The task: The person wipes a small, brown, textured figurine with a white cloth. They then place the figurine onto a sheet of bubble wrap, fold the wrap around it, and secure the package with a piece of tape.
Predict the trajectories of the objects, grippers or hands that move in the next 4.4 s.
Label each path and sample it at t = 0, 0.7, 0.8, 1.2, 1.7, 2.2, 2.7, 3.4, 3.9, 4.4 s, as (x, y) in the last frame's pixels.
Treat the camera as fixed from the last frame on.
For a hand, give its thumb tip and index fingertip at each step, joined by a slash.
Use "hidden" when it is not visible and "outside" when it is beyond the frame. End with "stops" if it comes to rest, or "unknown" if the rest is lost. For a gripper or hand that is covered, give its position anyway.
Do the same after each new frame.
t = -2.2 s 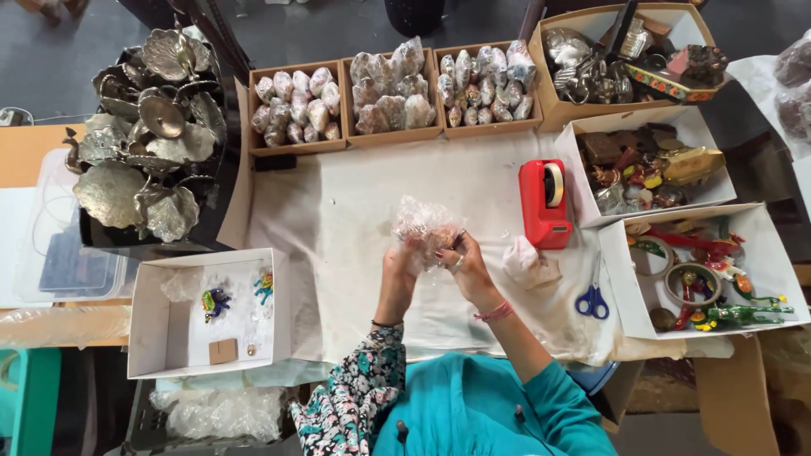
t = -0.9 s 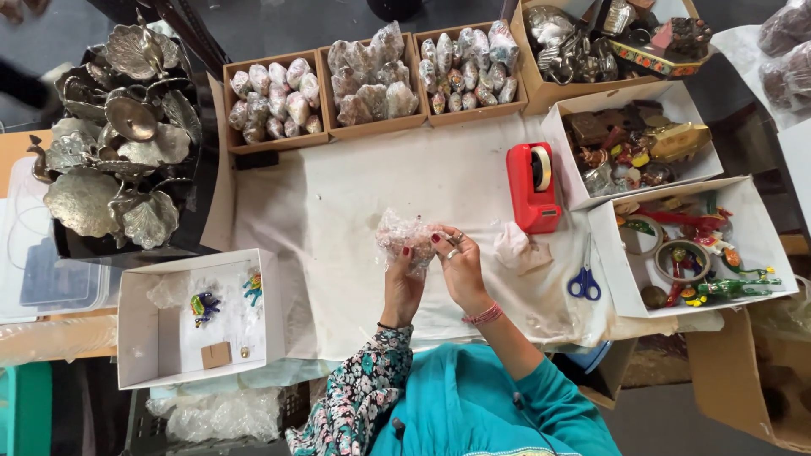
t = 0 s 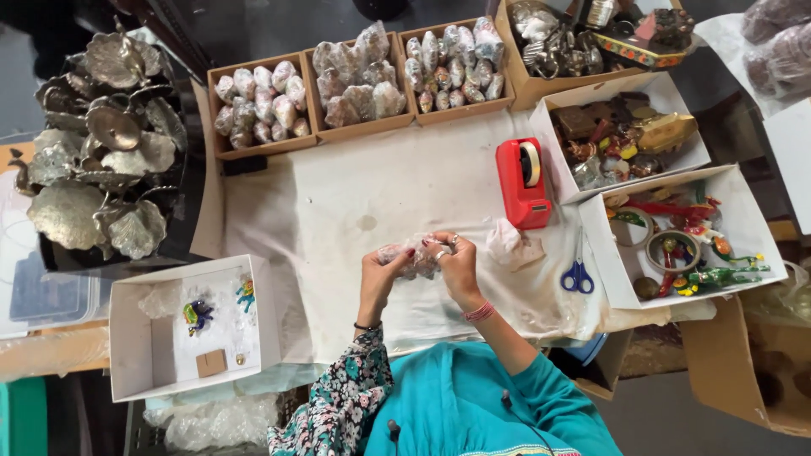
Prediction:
small brown figurine in bubble wrap: (414, 257) (417, 262) (414, 262) (412, 267) (419, 269) (417, 268) (423, 272) (422, 273) (427, 277) (431, 285)
left hand: (409, 251)/(413, 249) (412, 255)/(417, 248) (408, 253)/(412, 247) (405, 259)/(410, 252) (411, 257)/(409, 250) (409, 258)/(408, 253) (411, 260)/(412, 252) (410, 256)/(410, 254) (414, 262)/(413, 254) (421, 269)/(415, 260)
right hand: (429, 243)/(428, 238) (432, 245)/(432, 239) (428, 248)/(426, 237) (428, 254)/(422, 248) (427, 252)/(426, 249) (426, 258)/(427, 257) (428, 255)/(424, 251) (426, 256)/(426, 252) (432, 263)/(431, 262) (426, 272)/(417, 261)

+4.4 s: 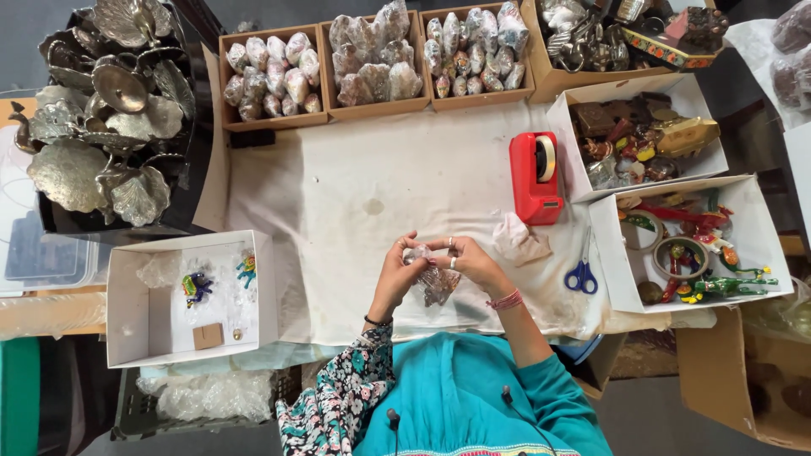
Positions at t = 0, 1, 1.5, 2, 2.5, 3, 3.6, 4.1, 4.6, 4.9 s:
small brown figurine in bubble wrap: (436, 275) (426, 258) (418, 257) (406, 257) (408, 259) (412, 258) (410, 252) (423, 252) (425, 262) (422, 261)
left hand: (426, 258)/(421, 248) (428, 260)/(427, 244) (422, 255)/(421, 241) (405, 252)/(411, 242) (404, 248)/(413, 240) (392, 246)/(408, 234) (413, 252)/(408, 233) (396, 252)/(409, 240) (420, 258)/(422, 256) (412, 255)/(416, 247)
right hand: (432, 262)/(423, 249) (438, 243)/(439, 226) (440, 246)/(432, 237) (434, 269)/(415, 249) (476, 246)/(469, 242) (441, 259)/(440, 250) (448, 251)/(447, 251) (450, 245)/(448, 239) (437, 254)/(440, 245) (441, 249)/(434, 246)

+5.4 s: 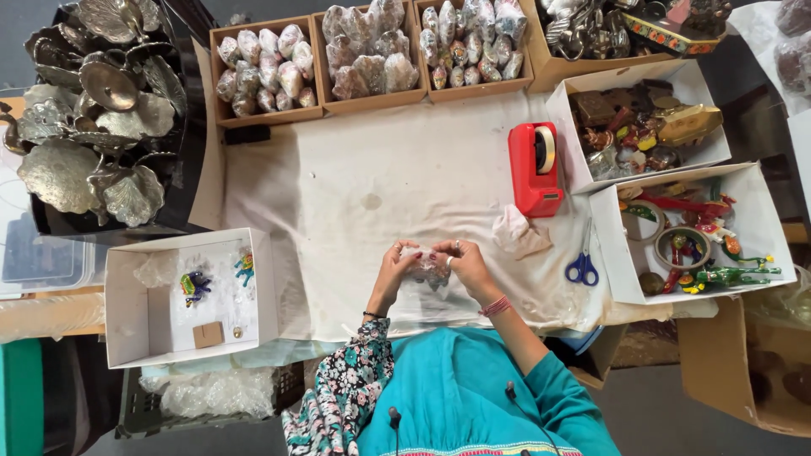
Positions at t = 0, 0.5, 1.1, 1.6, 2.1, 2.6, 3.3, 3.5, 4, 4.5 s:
left hand: (418, 255)/(418, 247) (414, 255)/(416, 248) (427, 256)/(430, 249) (420, 250)/(425, 243) (421, 241)/(421, 240) (419, 242)/(424, 247) (432, 267)/(418, 243) (430, 265)/(421, 246) (430, 264)/(420, 252) (416, 265)/(407, 242)

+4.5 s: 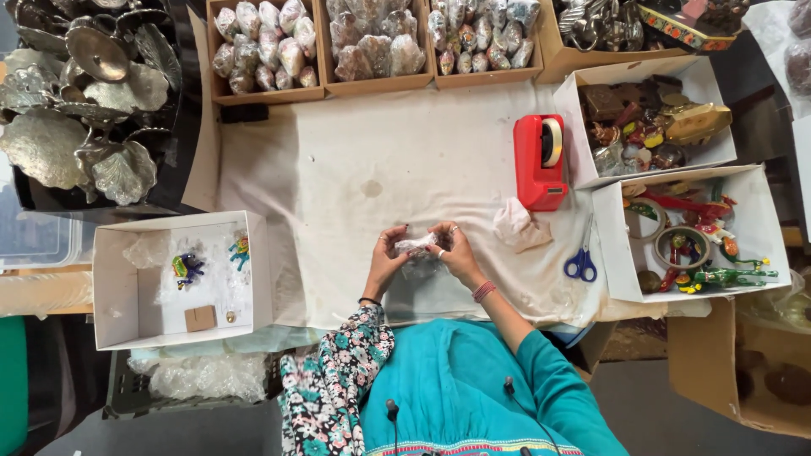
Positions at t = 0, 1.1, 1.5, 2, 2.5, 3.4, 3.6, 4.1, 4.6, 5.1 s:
small brown figurine in bubble wrap: (417, 246) (414, 251) (415, 252) (417, 241) (412, 220) (410, 218) (415, 223) (420, 228) (419, 225) (415, 230)
left hand: (411, 252)/(403, 228) (395, 245)/(398, 243) (398, 246)/(396, 239) (399, 230)/(403, 226) (400, 202)/(404, 195) (406, 208)/(395, 203) (401, 207)/(405, 205) (407, 223)/(408, 212) (406, 225)/(406, 216) (413, 231)/(411, 218)
right hand: (428, 246)/(432, 230) (428, 249)/(414, 240) (428, 250)/(413, 242) (430, 242)/(422, 230) (425, 225)/(411, 211) (423, 224)/(412, 212) (421, 225)/(411, 215) (420, 221)/(425, 210) (421, 225)/(428, 210) (429, 231)/(439, 213)

